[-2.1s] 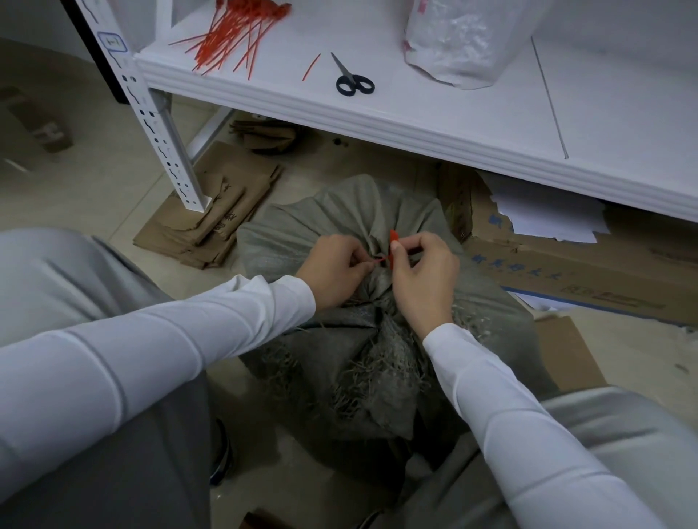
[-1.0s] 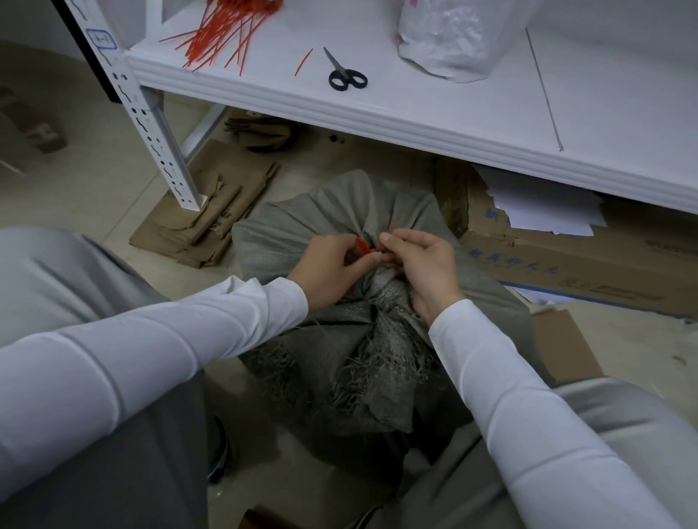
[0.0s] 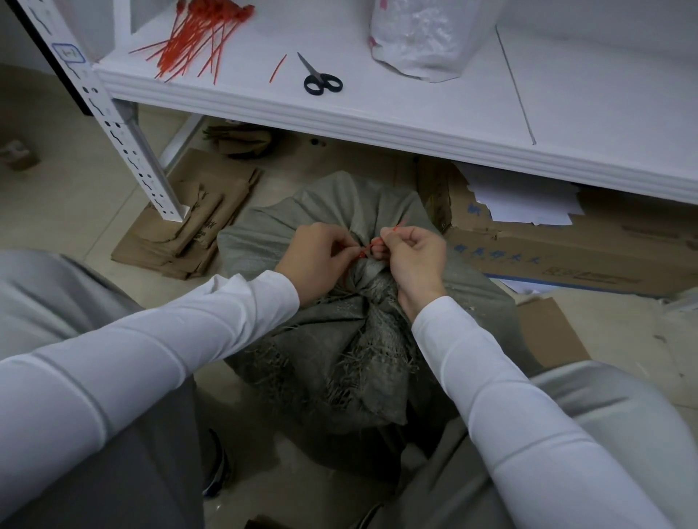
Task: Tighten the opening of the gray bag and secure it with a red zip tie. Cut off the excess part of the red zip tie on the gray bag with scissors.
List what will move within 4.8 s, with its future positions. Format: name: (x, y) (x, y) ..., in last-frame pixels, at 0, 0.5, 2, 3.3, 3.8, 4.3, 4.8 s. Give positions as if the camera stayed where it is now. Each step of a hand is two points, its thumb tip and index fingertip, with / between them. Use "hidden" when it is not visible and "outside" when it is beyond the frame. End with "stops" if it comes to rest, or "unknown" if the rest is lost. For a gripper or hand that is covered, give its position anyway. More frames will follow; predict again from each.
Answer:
red zip tie: (363, 253) (351, 246) (329, 249) stops
black-handled scissors: (318, 79) (318, 79) (318, 79) (323, 91) (333, 93) (355, 184) (378, 192)
left hand: (357, 246)/(356, 250) (346, 259)/(337, 261) (320, 141)/(298, 167) (293, 108)/(298, 118) (290, 109)/(292, 143) (344, 196)/(336, 219) (371, 219)/(361, 228)
right hand: (384, 232)/(381, 238) (386, 226)/(386, 228) (357, 170)/(352, 172) (339, 97)/(338, 85) (345, 126)/(344, 108) (361, 213)/(371, 213) (372, 211)/(379, 208)

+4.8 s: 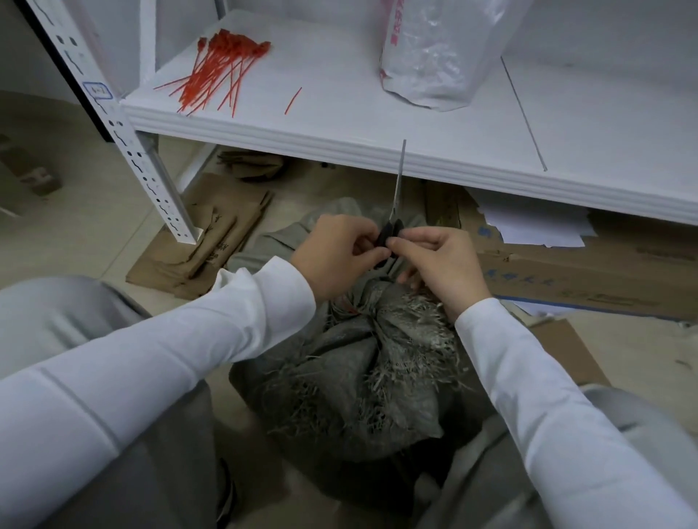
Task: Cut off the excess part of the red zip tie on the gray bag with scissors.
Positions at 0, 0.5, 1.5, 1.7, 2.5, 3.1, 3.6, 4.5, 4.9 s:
black-handled scissors: (393, 221) (403, 219) (403, 237) (400, 240) (406, 277) (393, 291) (386, 288) (372, 291) (368, 292)
left hand: (386, 248)/(376, 257) (347, 261)/(351, 252) (352, 242)/(350, 248) (352, 241)/(351, 243) (352, 233)/(351, 238) (362, 237)/(360, 241) stops
right hand: (387, 241)/(393, 237) (391, 237)/(396, 236) (388, 247)/(412, 258) (383, 255)/(411, 264) (398, 294)/(427, 296) (387, 307)/(410, 303) (378, 304)/(406, 303) (371, 306)/(399, 300) (370, 301)/(401, 295)

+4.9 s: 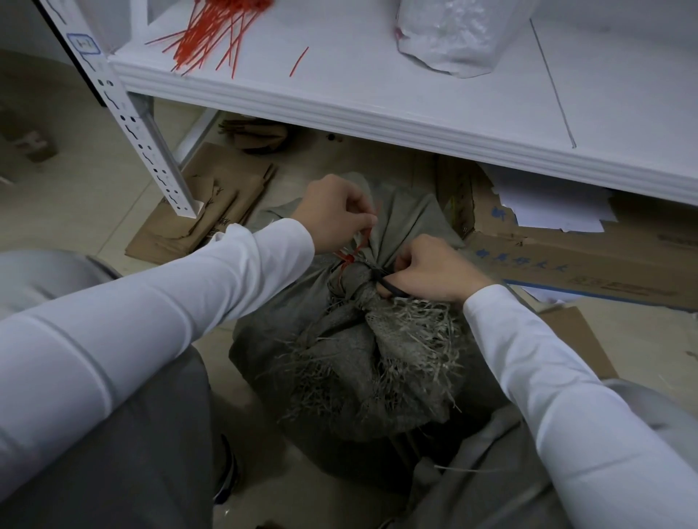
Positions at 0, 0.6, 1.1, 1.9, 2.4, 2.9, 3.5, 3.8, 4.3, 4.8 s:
black-handled scissors: (377, 276) (370, 277) (369, 278) (369, 276) (367, 276) (366, 276) (373, 273) (392, 254) (414, 202) (379, 153)
red zip tie tail piece: hidden hidden hidden hidden hidden hidden (349, 223) (350, 165) (339, 144) (307, 76)
left hand: (371, 215)/(369, 222) (371, 218)/(370, 224) (364, 218)/(361, 223) (361, 213)/(360, 217) (355, 212)/(356, 215) (363, 213)/(363, 219) (351, 190)/(351, 193) (341, 147)/(343, 154) (329, 126)/(333, 134) (311, 114)/(309, 107)
right hand: (377, 285)/(411, 280) (367, 285)/(405, 281) (373, 286)/(406, 281) (371, 285)/(403, 280) (370, 284)/(402, 280) (366, 281)/(403, 278) (366, 282)/(393, 284) (375, 271)/(395, 274) (389, 209)/(409, 229) (350, 161)/(371, 174)

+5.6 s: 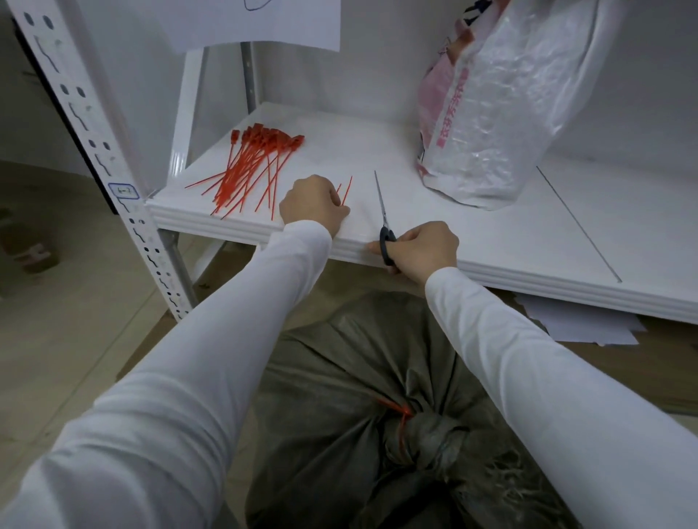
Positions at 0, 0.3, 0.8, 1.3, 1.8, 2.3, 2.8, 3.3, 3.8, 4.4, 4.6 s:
gray woven bag: (393, 425) (393, 425) (393, 425) (393, 425) (393, 425) (393, 425) (391, 446) (389, 440) (393, 471) (400, 474) (400, 475)
black-handled scissors: (386, 227) (393, 207) (382, 207) (378, 208) (367, 205) (372, 212) stops
left hand: (346, 202)/(338, 203) (325, 168)/(321, 182) (336, 183)/(329, 194) (351, 188)/(344, 198) (361, 190)/(355, 196) (472, 254)/(452, 256) (535, 464)/(486, 407) (446, 481)/(447, 421) (488, 377)/(461, 356) (508, 392)/(474, 383) (487, 359)/(464, 368)
right hand: (368, 240)/(387, 255) (380, 212)/(398, 225) (378, 214)/(407, 217) (376, 212)/(401, 206) (363, 205)/(370, 220) (442, 289)/(452, 300) (533, 448)/(534, 438) (529, 456)/(519, 417) (506, 459)/(547, 382) (448, 454)/(472, 415) (463, 440)/(472, 421)

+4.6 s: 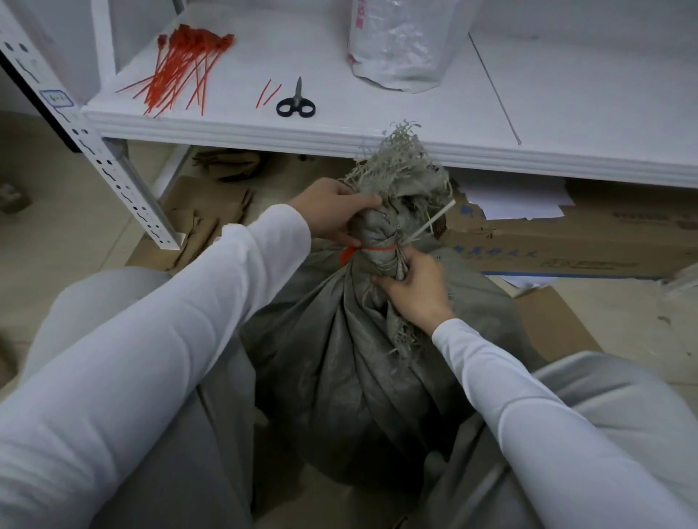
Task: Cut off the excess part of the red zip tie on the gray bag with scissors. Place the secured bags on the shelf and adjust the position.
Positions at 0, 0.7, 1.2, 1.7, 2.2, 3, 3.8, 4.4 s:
gray woven bag: (369, 349) (364, 347) (363, 347) (366, 342) (423, 313) (567, 281) outside outside
left hand: (377, 201)/(367, 216) (384, 280)/(379, 251) (395, 259)/(387, 228) (436, 313)/(410, 214) (611, 224)/(619, 187) unknown
right hand: (373, 274)/(383, 263) (359, 310)/(400, 257) (388, 276)/(391, 259) (444, 279)/(459, 238) (696, 236)/outside unknown

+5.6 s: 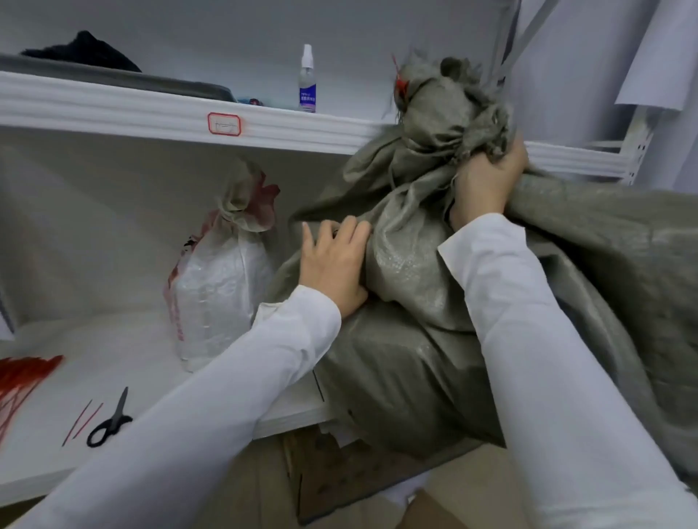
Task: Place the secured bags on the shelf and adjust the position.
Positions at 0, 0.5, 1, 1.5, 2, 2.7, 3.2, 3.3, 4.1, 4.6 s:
gray woven bag: (458, 300) (467, 316) (494, 321) (495, 321) (488, 308) (483, 306) (481, 269) (483, 262) (466, 308) (455, 295)
left hand: (355, 281)/(360, 236) (357, 283)/(363, 243) (357, 283)/(365, 242) (407, 301)/(403, 233) (412, 349)/(421, 257) (436, 346)/(346, 361) (423, 324)/(351, 342) (426, 321)/(351, 342) (396, 323)/(342, 300) (396, 375)/(377, 328)
right hand: (469, 139)/(482, 118) (403, 210)/(420, 182) (449, 404)/(448, 277) (458, 336)/(457, 284) (451, 312)/(446, 262) (420, 253)/(417, 246) (419, 243)/(404, 234) (422, 239)/(407, 231) (406, 392)/(421, 317) (405, 347)/(422, 300)

